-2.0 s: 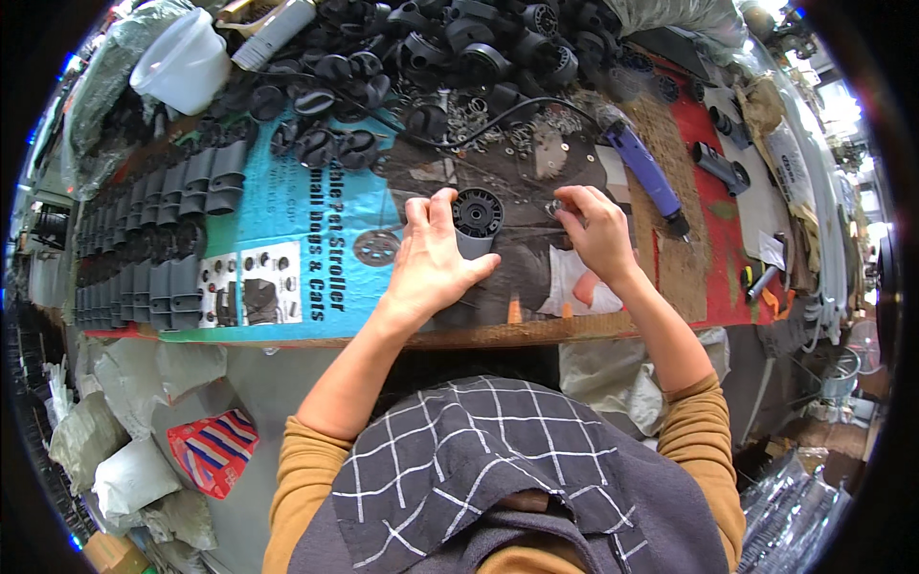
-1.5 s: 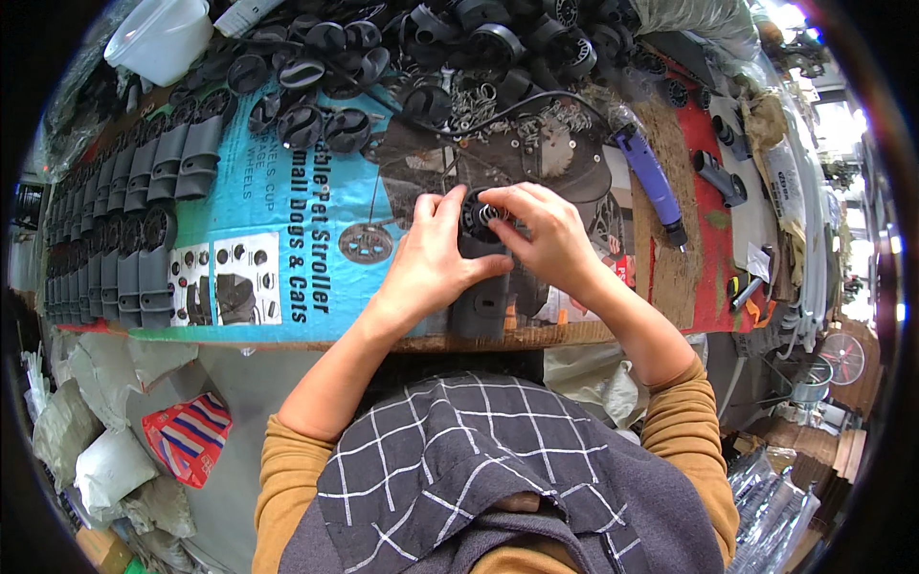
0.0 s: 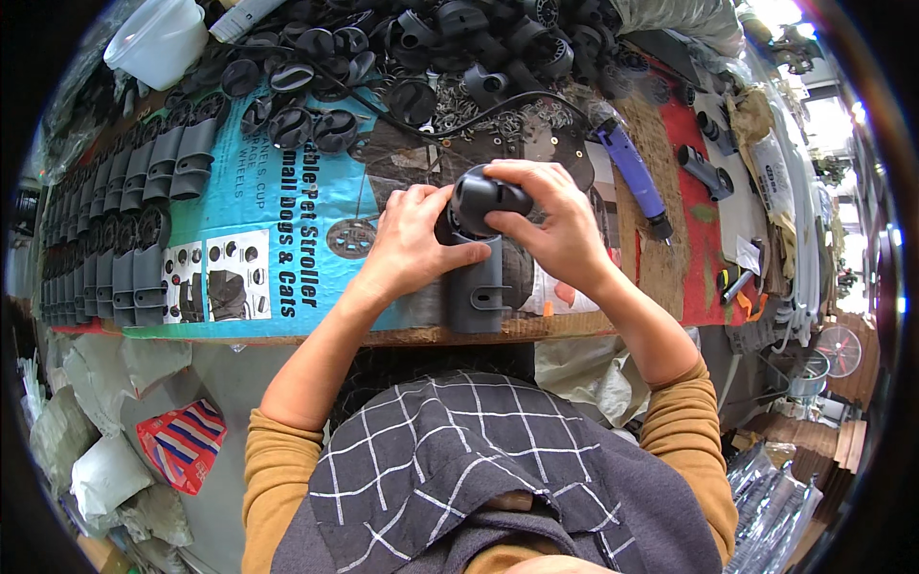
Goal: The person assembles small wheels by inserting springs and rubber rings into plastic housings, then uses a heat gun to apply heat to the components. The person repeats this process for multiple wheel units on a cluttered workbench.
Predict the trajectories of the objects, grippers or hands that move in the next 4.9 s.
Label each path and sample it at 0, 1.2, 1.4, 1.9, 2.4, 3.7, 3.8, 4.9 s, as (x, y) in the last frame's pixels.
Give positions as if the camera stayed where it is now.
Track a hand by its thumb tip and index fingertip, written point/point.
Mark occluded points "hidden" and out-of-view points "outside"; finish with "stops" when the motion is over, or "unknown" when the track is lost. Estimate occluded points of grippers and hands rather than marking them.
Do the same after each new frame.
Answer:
gray plastic tube housing: (474, 273) (488, 292) (522, 301) (506, 311) (479, 289) (482, 272) (480, 272) (488, 288)
black plastic joint cap: (488, 198) (516, 233) (527, 248) (510, 278) (469, 223) (552, 217) (550, 222) (491, 225)
left hand: (481, 256)/(450, 189) (525, 228)/(498, 206) (550, 296)/(519, 210) (542, 347)/(498, 274) (479, 189)/(458, 201) (481, 279)/(446, 201) (481, 278)/(445, 199) (500, 196)/(475, 216)
right hand: (499, 221)/(500, 179) (511, 277)/(505, 213) (514, 314)/(514, 228) (506, 340)/(516, 287) (474, 248)/(488, 182) (559, 217)/(554, 181) (565, 232)/(557, 199) (503, 240)/(504, 195)

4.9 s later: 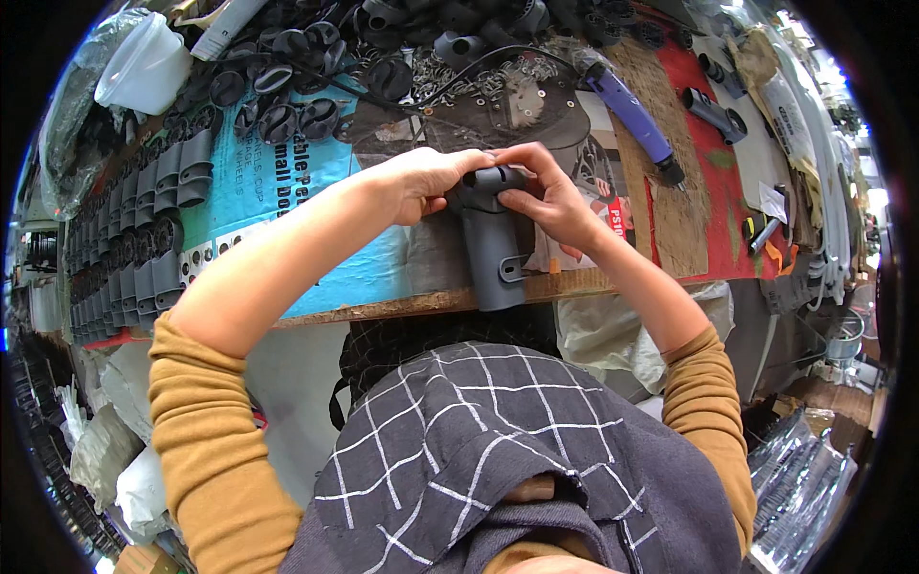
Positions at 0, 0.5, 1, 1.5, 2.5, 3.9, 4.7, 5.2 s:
gray plastic tube housing: (491, 251) (488, 251) (535, 229) (535, 226) (529, 225) (504, 262) (464, 262) (474, 261)
black plastic joint cap: (487, 187) (492, 217) (490, 226) (492, 228) (489, 227) (484, 250) hidden hidden
left hand: (489, 155)/(471, 180) (519, 268)/(475, 200) (382, 291)/(374, 221) (388, 292)/(382, 241) (407, 298)/(398, 248) (471, 239)/(464, 220) (502, 223)/(491, 177) (506, 211)/(477, 161)
right hand: (500, 200)/(496, 154) (507, 278)/(498, 224) (522, 239)/(512, 200) (522, 244)/(515, 199) (524, 244)/(514, 198) (499, 263)/(510, 228) (535, 130)/(540, 129) (502, 172)/(506, 168)

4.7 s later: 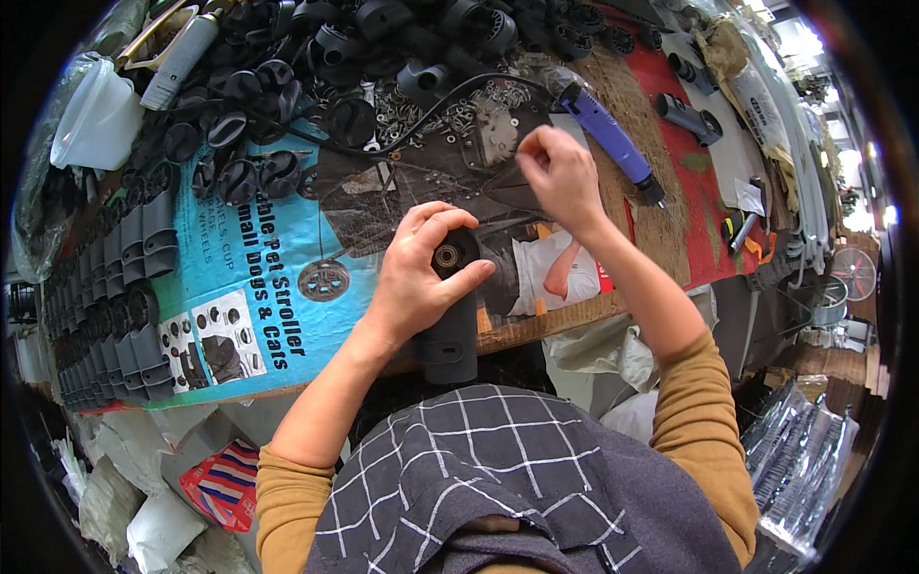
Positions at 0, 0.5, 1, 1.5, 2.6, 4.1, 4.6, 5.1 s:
gray plastic tube housing: (449, 316) (466, 313) (467, 311) (474, 307) (476, 295) (488, 301) (496, 299) (480, 285)
purple electric screwdriver: (606, 136) (606, 136) (606, 136) (606, 136) (687, 190) (588, 300) (555, 261) (630, 97)
left hand: (484, 271)/(469, 224) (487, 258)/(452, 207) (493, 255)/(455, 208) (484, 245)/(469, 224) (478, 237)/(474, 224) (478, 246)/(465, 217) (482, 244)/(464, 198) (480, 233)/(461, 198)
right hand: (509, 162)/(514, 160) (479, 217)/(484, 211) (497, 187)/(498, 182) (485, 225)/(491, 223) (754, 198)/(685, 123) (568, 377)/(571, 171) (550, 318)/(503, 139) (602, 93)/(637, 87)

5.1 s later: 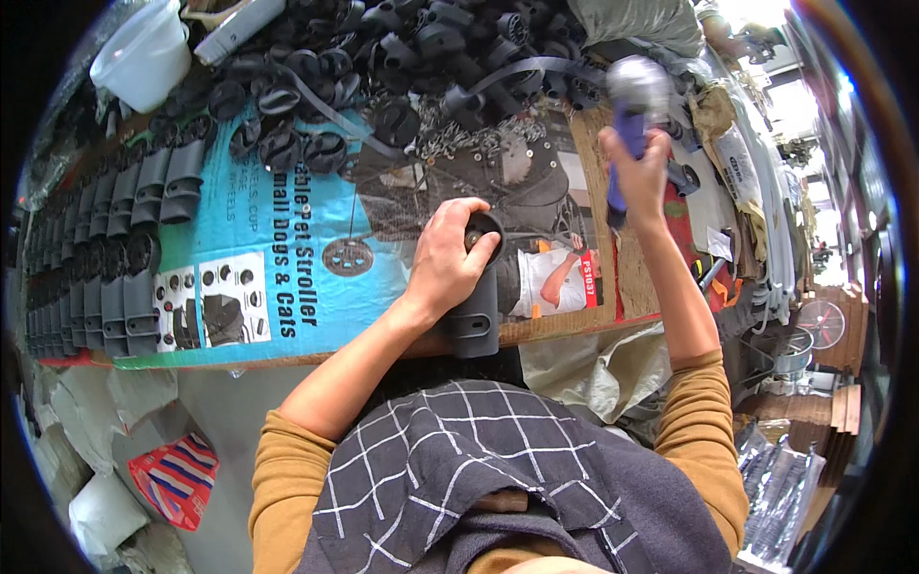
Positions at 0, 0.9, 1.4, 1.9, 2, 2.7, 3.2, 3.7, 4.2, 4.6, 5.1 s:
gray plastic tube housing: (475, 294) (668, 139) stops
gray plastic tube housing: (184, 172) (185, 171) (431, 268) (461, 274) (461, 274) (461, 274) (461, 274) (461, 274) (461, 274) (460, 273) (464, 285)
purple electric screwdriver: (629, 143) (605, 177) stops
black plastic joint cap: (465, 108) (465, 108) (465, 108) (465, 108) (465, 108) (465, 108) (465, 108) (447, 98) (454, 225) (511, 212) (457, 220)
metal coil spring: hidden hidden hidden (462, 162) (464, 162) (466, 180) (453, 223) (453, 224) (455, 222) (456, 222) hidden
left hand: (493, 239)/(481, 207) (197, 159)/(170, 143) (451, 279)/(387, 211) (444, 186)/(449, 153) (456, 179)/(460, 150) (367, 130)/(351, 95) (402, 222)/(407, 204) (402, 164)/(398, 149) (442, 192)/(456, 189) (464, 271)/(425, 202) (451, 250)/(425, 209)
right hand: (607, 138)/(634, 137) (655, 152)/(654, 148) (441, 152)/(446, 148) (473, 157)/(473, 161) (470, 160)/(468, 167) (475, 185)/(473, 168) (466, 210)/(464, 184) (456, 136)/(460, 89) (483, 246)/(464, 193) (517, 225)/(518, 193) (472, 238)/(456, 206)

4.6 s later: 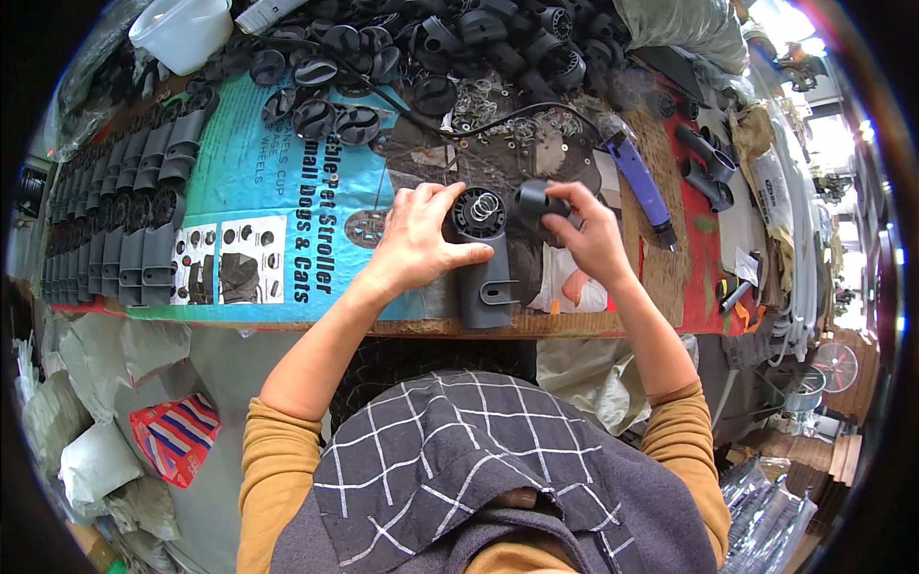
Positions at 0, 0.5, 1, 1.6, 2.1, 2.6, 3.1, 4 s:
gray plastic tube housing: (482, 258) (485, 271) (483, 275) (532, 278) (506, 262) (488, 285) stops
black plastic joint cap: (540, 204) (485, 205) (480, 208) (524, 226) (481, 231) hidden hidden hidden
left hand: (487, 257)/(455, 184) (476, 235)/(454, 192) (491, 211)/(462, 214) (542, 253)/(511, 210) (497, 235)/(461, 182) (502, 242)/(484, 196) (503, 244)/(488, 197) (505, 242)/(481, 194)
right hand: (545, 218)/(549, 186) (498, 224)/(485, 191) (491, 231)/(486, 199) (520, 284)/(514, 226) (484, 250)/(493, 227) (500, 198)/(498, 204) (515, 149)/(520, 147) (518, 158)/(518, 155)

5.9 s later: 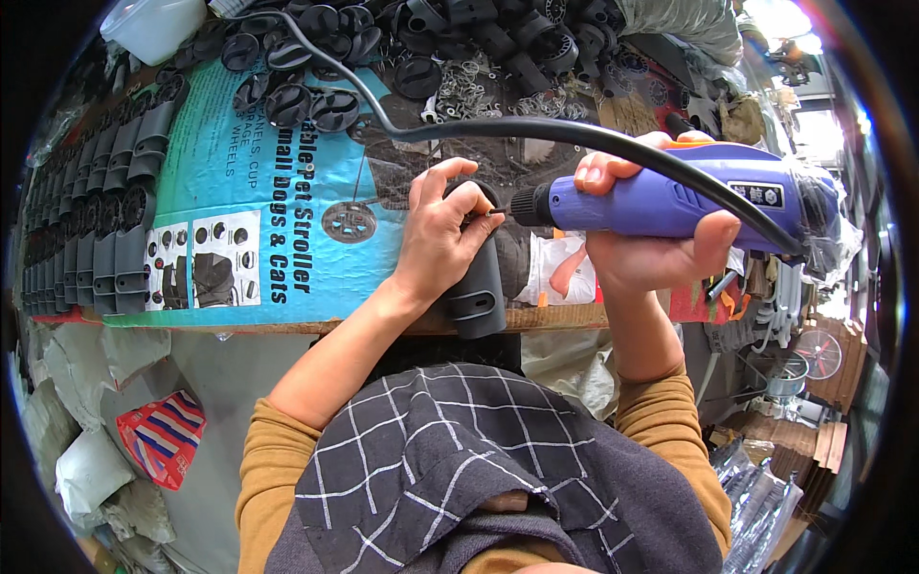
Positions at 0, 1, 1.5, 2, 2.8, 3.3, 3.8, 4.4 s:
gray plastic tube housing: (474, 276) (475, 277) (477, 278) (478, 272) (464, 270) (629, 176) hidden hidden
gray plastic tube housing: (157, 129) (157, 129) (157, 129) (157, 129) (157, 129) (157, 129) (159, 126) (281, 216)
purple electric screwdriver: (675, 198) (651, 218) (622, 225) (590, 205) (659, 138) (627, 177) stops
round black ridged knob: (333, 109) (333, 109) (333, 109) (333, 109) (333, 109) (333, 109) (333, 109) (338, 132)
left hand: (496, 221)/(484, 212) (497, 222)/(484, 211) (485, 220)/(480, 196) (490, 219)/(481, 176) (479, 200)/(472, 172) (614, 173)/(598, 125) (191, 111)/(167, 105) (287, 238)/(254, 194)
right hand: (753, 249)/(685, 132) (701, 250)/(643, 135) (644, 269)/(599, 136) (648, 307)/(583, 113) (628, 134)/(648, 134) (643, 185)/(630, 184) (663, 150)/(660, 145) (346, 151)/(335, 115)

